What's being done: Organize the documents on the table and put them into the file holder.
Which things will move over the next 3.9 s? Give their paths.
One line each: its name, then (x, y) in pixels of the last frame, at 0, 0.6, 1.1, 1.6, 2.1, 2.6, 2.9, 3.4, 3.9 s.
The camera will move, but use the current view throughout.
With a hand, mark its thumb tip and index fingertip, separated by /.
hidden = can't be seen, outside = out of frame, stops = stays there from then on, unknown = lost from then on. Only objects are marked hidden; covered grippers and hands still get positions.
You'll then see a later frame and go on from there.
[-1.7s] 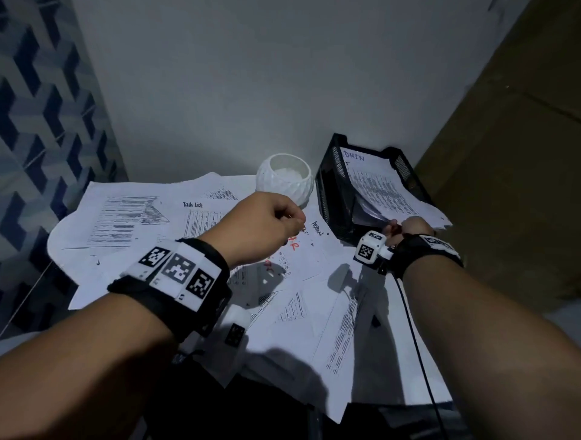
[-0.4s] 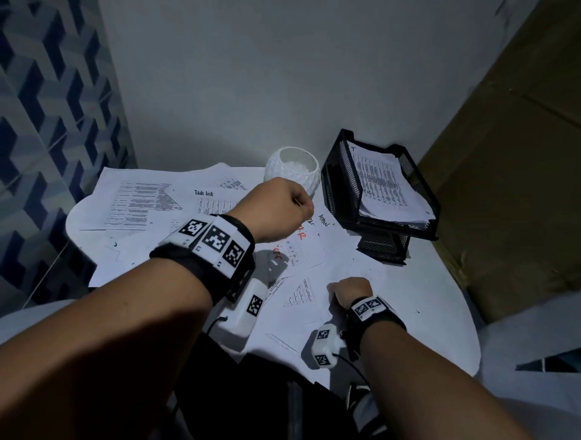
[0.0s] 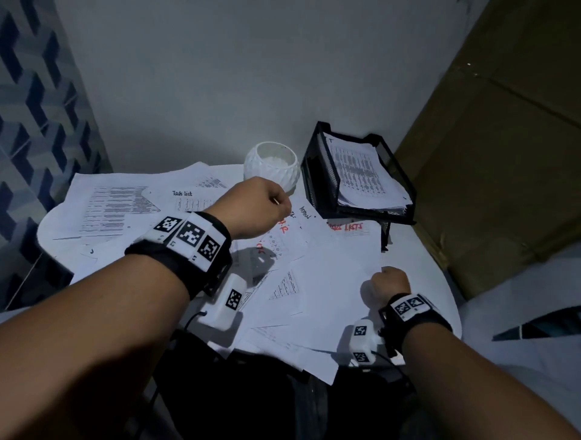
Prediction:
mostly blank sheet with red TASKS LISTS heading: (336, 283) (379, 292) (314, 257) (308, 245) (310, 254) (285, 249) (313, 233) (297, 340) (304, 334)
printed sheet with red IT heading: hidden hidden (319, 304) (322, 293) (373, 278) (357, 229) (337, 235) (308, 235) (295, 243)
printed sheet marked Admin: hidden hidden hidden hidden (346, 327) (346, 327) (342, 315) (337, 301) (351, 290)
left hand: (291, 202)/(291, 209) (316, 271)/(300, 251) (259, 226)/(253, 230) (254, 221)/(249, 226) (248, 222)/(254, 229) (241, 226)/(251, 231) (267, 218)/(273, 229) (276, 236)/(272, 242) (266, 237)/(267, 241)
right hand: (376, 274)/(376, 270) (388, 292)/(384, 289) (348, 309)/(348, 303) (350, 298)/(351, 298) (416, 259)/(411, 257) (423, 222)/(423, 207) (379, 277)/(382, 272) (359, 291)/(362, 289) (374, 297)/(373, 290)

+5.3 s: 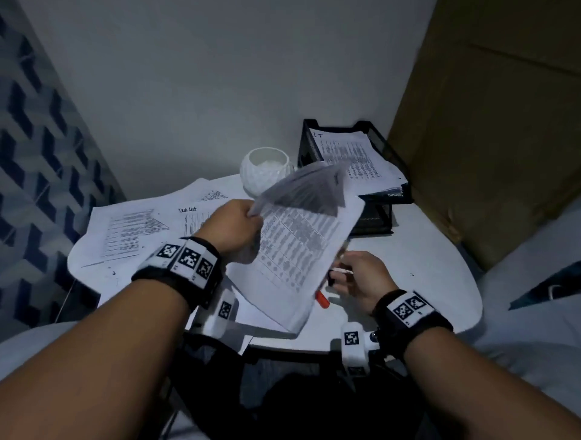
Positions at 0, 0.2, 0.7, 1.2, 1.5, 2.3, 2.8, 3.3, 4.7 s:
printed sheet marked Admin: (295, 245) (258, 216) (223, 190) (231, 196) (240, 197) hidden hidden hidden hidden
hole-punched printed sheet marked Admin: hidden (313, 233) (306, 231) (290, 216) (344, 199) (322, 233) (244, 210) (239, 202) (274, 215)
left hand: (259, 223)/(257, 232) (227, 200)/(226, 208) (205, 186)/(207, 193) (205, 196)/(210, 198) (211, 200)/(218, 206) (276, 215)/(271, 234) (204, 205)/(207, 213) (203, 198)/(211, 200) (245, 211)/(243, 217)
right hand: (341, 267)/(340, 263) (339, 250)/(337, 248) (325, 239)/(335, 239) (319, 210)/(324, 213) (397, 164)/(400, 166) (385, 213)/(395, 215) (333, 223)/(325, 222) (313, 251)/(313, 252) (399, 168)/(393, 160)

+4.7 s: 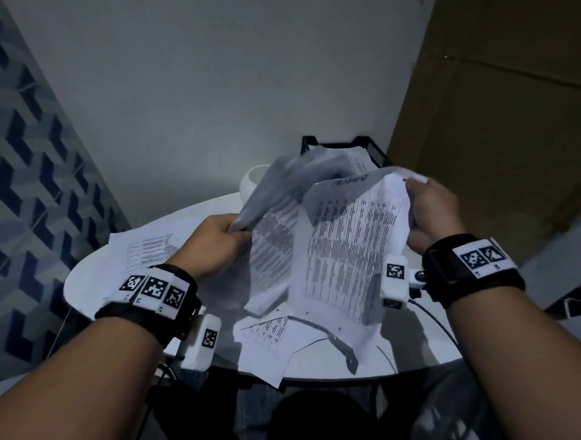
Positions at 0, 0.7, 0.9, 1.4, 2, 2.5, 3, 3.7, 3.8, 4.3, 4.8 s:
hole-punched printed sheet marked Admin: (274, 238) (312, 178) (320, 180) (309, 118) hidden hidden hidden hidden hidden hidden hidden
printed sheet with black TASKLIST heading: (347, 254) (322, 269) (314, 284) (309, 227) (301, 246) (289, 237) (284, 225) (352, 175) stops
left hand: (245, 234)/(243, 242) (273, 242)/(272, 259) (280, 237)/(282, 248) (269, 228)/(269, 227) (266, 243)/(268, 209) (238, 211)/(239, 211) (238, 204)/(243, 209) (268, 211)/(269, 216) (270, 211)/(269, 217) (265, 209)/(265, 216) (251, 200)/(250, 206)
right hand: (402, 186)/(395, 178) (390, 224)/(383, 225) (374, 245)/(370, 240) (348, 223)/(345, 212) (345, 242)/(342, 223) (348, 252)/(373, 235) (335, 268)/(327, 265) (386, 198)/(380, 193) (381, 194)/(375, 190) (360, 211)/(357, 211) (269, 290)/(279, 294)

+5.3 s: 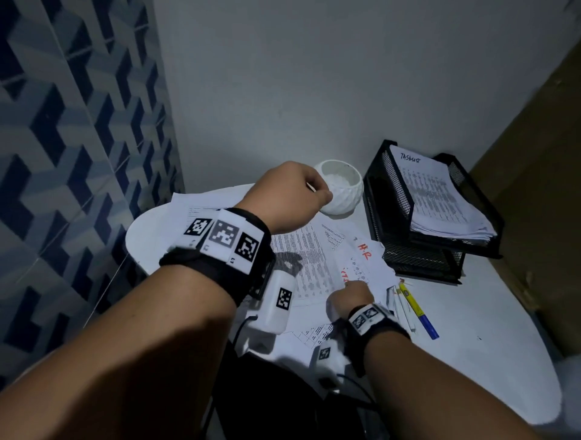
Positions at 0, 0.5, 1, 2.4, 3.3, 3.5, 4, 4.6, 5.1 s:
printed sheet with black Task list heading: (304, 263) (394, 243) (392, 214) (358, 206) (456, 214) (451, 198) (491, 185) hidden hidden
printed sheet with red H.R heading: (365, 263) hidden hidden (467, 243) (480, 231) (438, 245) (397, 267) (331, 222) (327, 215)
left hand: (332, 190)/(329, 197) (334, 221)/(328, 226) (320, 205)/(324, 209) (294, 195)/(307, 202) (358, 225)/(369, 230) (366, 222)/(373, 229) (397, 237)/(378, 245) (320, 194)/(319, 196) (310, 187)/(309, 189)
right hand: (340, 298)/(346, 290) (427, 279)/(418, 264) (389, 275)/(387, 273) (571, 197)/(569, 199) (558, 196)/(543, 178) (539, 208)/(538, 198) (455, 241)/(461, 236) (378, 295)/(385, 296) (408, 267)/(420, 275)

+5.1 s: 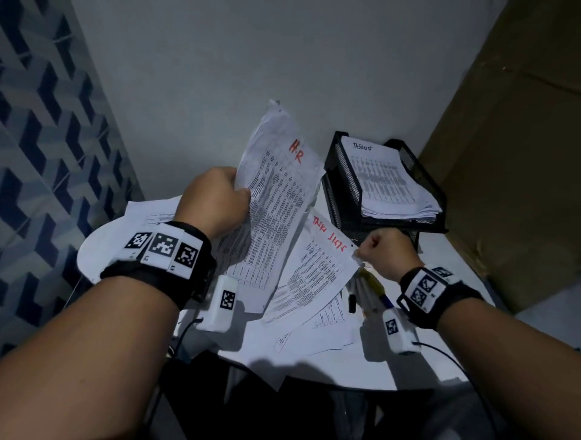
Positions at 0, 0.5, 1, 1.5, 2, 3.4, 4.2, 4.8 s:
printed sheet with red H.R heading: (268, 210) (281, 197) (307, 209) (351, 169) hidden hidden hidden hidden
printed table sheet with red Tasks Lists heading: (310, 270) (409, 275) (377, 265) (338, 274) (265, 203) (251, 204) (252, 204) (291, 243)
printed table sheet without heading: hidden (292, 303) (293, 299) (293, 295) (293, 292) (369, 199) (368, 191) (329, 201)
left hand: (246, 186)/(248, 187) (245, 181)/(246, 188) (290, 212)/(294, 220) (316, 237)/(305, 231) (237, 173)/(239, 180) (215, 181)/(222, 189) (213, 183)/(222, 187) (260, 202)/(273, 204)
right hand: (359, 251)/(368, 257) (444, 185)/(434, 179) (429, 200)/(430, 189) (393, 221)/(386, 211) (327, 254)/(332, 250) (417, 233)/(410, 226) (414, 233)/(413, 231) (352, 255)/(349, 257)

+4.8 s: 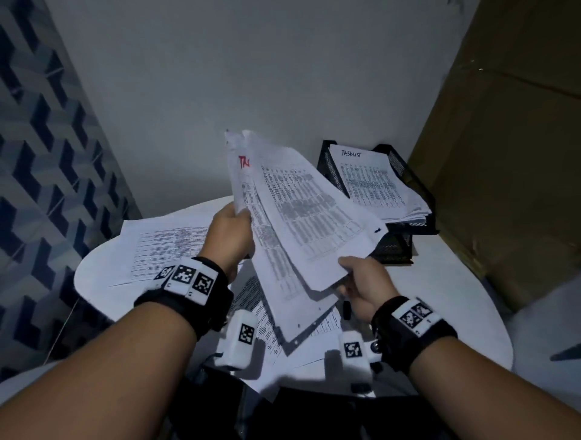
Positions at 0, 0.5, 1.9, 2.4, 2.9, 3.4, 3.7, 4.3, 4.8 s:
printed table sheet with red Tasks Lists heading: (271, 254) (253, 229) (215, 155) (224, 148) (285, 180) (293, 174) hidden hidden hidden
printed table sheet without heading: (309, 210) (298, 220) (249, 206) (256, 210) (294, 250) (315, 247) hidden hidden hidden
printed sheet with black I.T heading: (272, 345) (272, 345) (279, 297) (355, 244) (402, 254) (419, 273) (399, 237) (358, 256) (355, 236)
left hand: (243, 215)/(255, 216) (256, 190)/(258, 204) (212, 214)/(224, 204) (215, 214)/(225, 207) (256, 240)/(267, 235) (290, 241)/(295, 229) (304, 239)/(312, 242) (290, 210)/(303, 218) (289, 237)/(294, 231)
right hand: (340, 262)/(338, 264) (319, 284)/(316, 278) (323, 276)/(332, 284) (405, 216)/(401, 236) (425, 224)/(413, 221) (413, 231)/(408, 221) (415, 213)/(407, 197) (384, 237)/(397, 241) (380, 230)/(378, 227)

